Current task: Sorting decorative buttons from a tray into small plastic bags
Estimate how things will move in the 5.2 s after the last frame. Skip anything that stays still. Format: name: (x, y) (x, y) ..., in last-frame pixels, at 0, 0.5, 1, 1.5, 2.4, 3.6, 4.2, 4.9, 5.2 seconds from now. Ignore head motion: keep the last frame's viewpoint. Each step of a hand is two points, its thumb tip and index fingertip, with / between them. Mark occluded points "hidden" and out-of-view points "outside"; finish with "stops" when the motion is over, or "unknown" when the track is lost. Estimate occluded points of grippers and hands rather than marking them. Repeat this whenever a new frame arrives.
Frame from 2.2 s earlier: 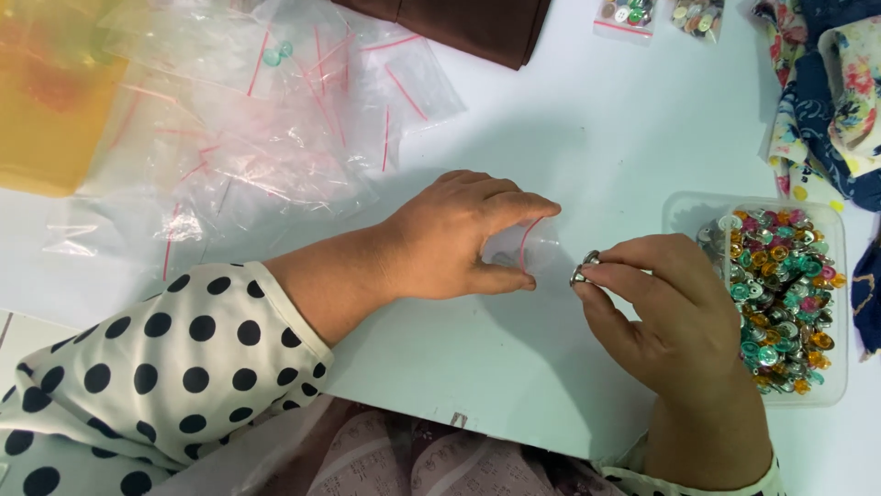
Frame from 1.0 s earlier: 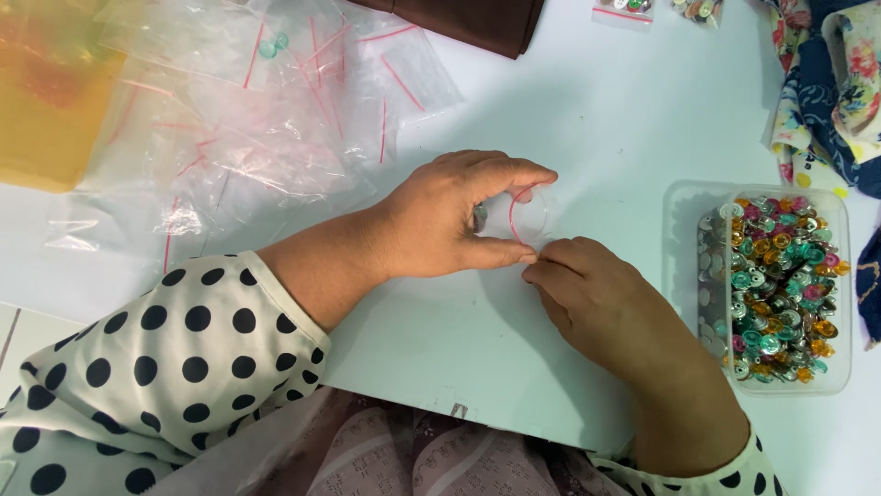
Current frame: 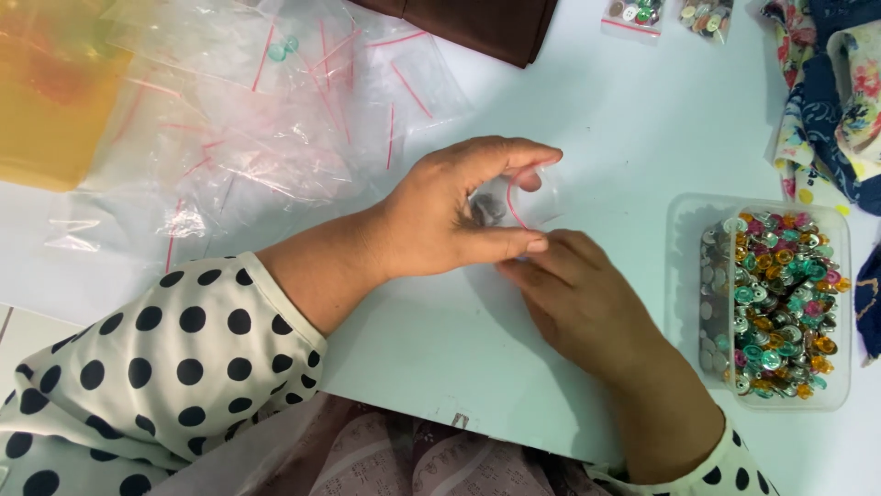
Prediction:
small clear zip bag with red seal: (515, 203) (528, 236) (527, 295) (551, 266) (591, 225) (585, 219) (575, 207) (556, 212) (563, 212)
left hand: (536, 241)/(551, 155) (544, 278)/(570, 199) (534, 335)/(580, 273) (546, 259)/(552, 257) (553, 278)/(562, 241) (545, 254)/(559, 219) (540, 246)/(552, 219) (545, 235)/(540, 234) (545, 267)/(550, 235)
right hand: (530, 268)/(504, 255) (603, 268)/(597, 270) (560, 299)/(553, 295) (582, 270)/(597, 247) (573, 259)/(591, 228) (561, 262)/(586, 221) (564, 263)/(589, 232) (576, 250)/(592, 211) (585, 242)/(602, 208)

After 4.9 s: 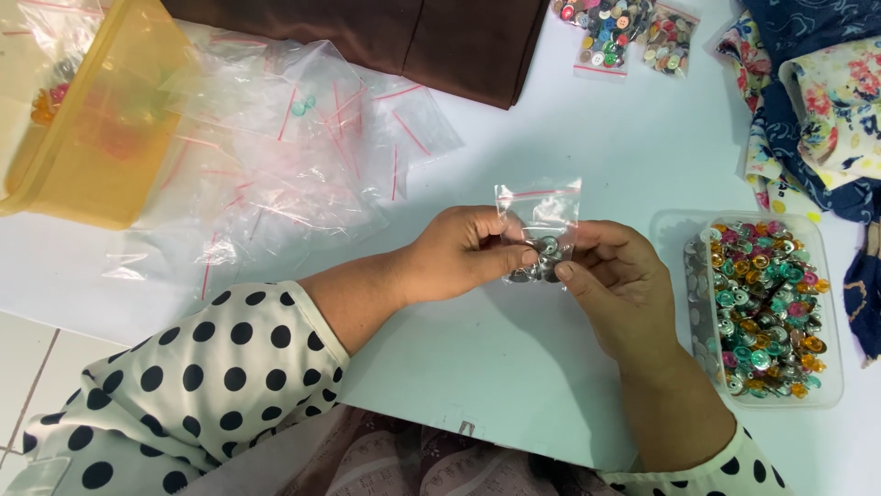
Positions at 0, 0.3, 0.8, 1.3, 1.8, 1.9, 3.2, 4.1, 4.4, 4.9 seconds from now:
small clear zip bag with red seal: (538, 233) (544, 233) (546, 232) (542, 230) (548, 258) (546, 265) (519, 275) (518, 275) (512, 264) (518, 267)
left hand: (530, 254)/(526, 253) (532, 283)/(535, 254) (532, 277)/(545, 236) (527, 251)/(532, 237) (538, 257)/(544, 254) (533, 252)/(536, 246) (487, 289)/(487, 285) (461, 292)/(484, 301) stops
right hand: (558, 265)/(570, 230) (567, 258)/(579, 228) (560, 264)/(571, 230) (568, 257)/(575, 234) (543, 264)/(551, 243) (546, 268)/(557, 260) (520, 296)/(520, 283) (524, 294)/(534, 292) (506, 287)/(507, 283) (534, 300)/(532, 293)

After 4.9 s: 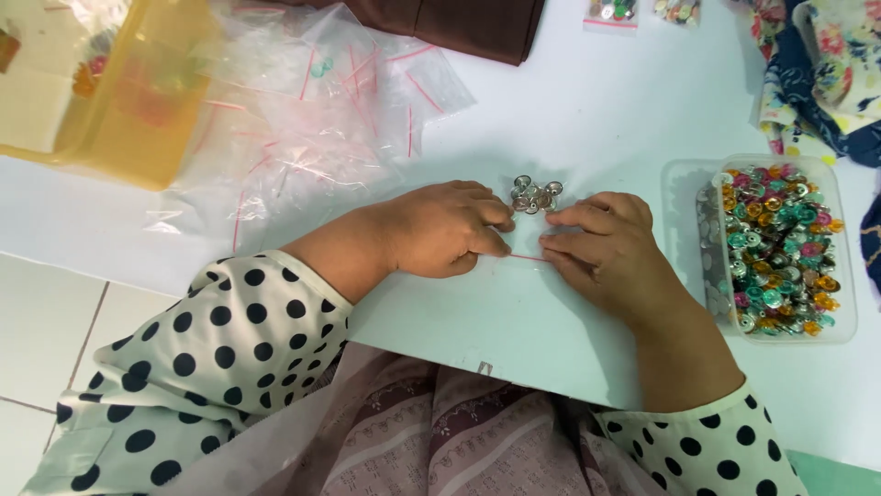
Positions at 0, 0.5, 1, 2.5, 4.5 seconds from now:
small clear zip bag with red seal: (533, 220) (509, 324) (504, 337) (43, 40) hidden
left hand: (478, 246)/(503, 253) (466, 390)/(479, 365) (468, 397)/(469, 386) unknown
right hand: (549, 248)/(547, 241) (516, 395)/(518, 357) (511, 395)/(510, 376) outside (711, 372)/(705, 258)

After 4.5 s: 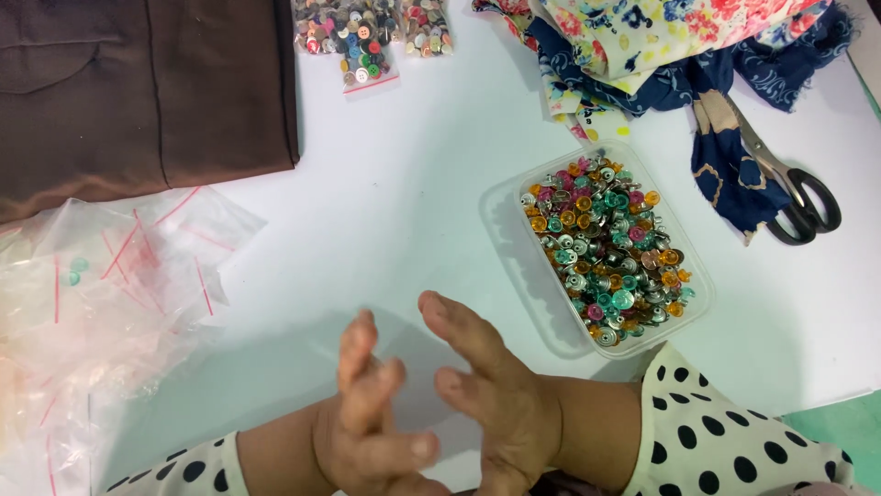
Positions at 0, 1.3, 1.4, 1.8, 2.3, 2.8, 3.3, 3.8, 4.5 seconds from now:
clear tray of colorful buttons: (606, 251) (599, 260) (593, 254) (592, 266) (596, 270) (587, 267) stops
left hand: (435, 491)/(444, 449) (522, 423)/(534, 354) (566, 410)/(579, 324) (583, 383)/(588, 269) (583, 384)/(565, 247) (584, 377)/(544, 225) (578, 378)/(554, 233) stops
right hand: outside/(432, 388) (650, 196)/(637, 156) (661, 178)/(644, 147) (658, 192)/(636, 162) (616, 246)/(559, 232) (592, 248)/(538, 237) (633, 330)/(595, 335) (620, 257)/(573, 245) (608, 283)/(563, 260)

